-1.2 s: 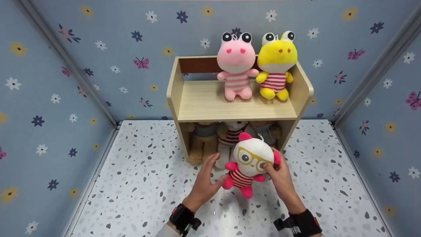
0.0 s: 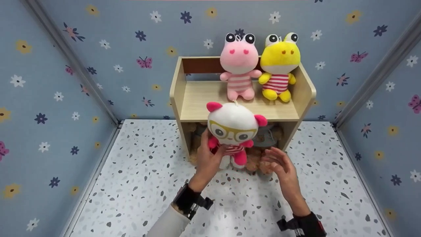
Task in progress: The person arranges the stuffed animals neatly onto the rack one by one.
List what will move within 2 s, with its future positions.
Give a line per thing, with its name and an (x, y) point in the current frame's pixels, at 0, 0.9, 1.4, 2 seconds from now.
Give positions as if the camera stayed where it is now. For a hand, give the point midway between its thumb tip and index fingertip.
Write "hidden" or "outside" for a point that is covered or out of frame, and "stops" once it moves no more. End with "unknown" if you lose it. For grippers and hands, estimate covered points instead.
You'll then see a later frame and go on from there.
white and pink plush panda with yellow glasses: (232, 134) (207, 71) (202, 66) (202, 66)
left hand: (216, 131) (190, 75) (187, 69) (194, 71)
right hand: (267, 153) (267, 159) (268, 160) (270, 161)

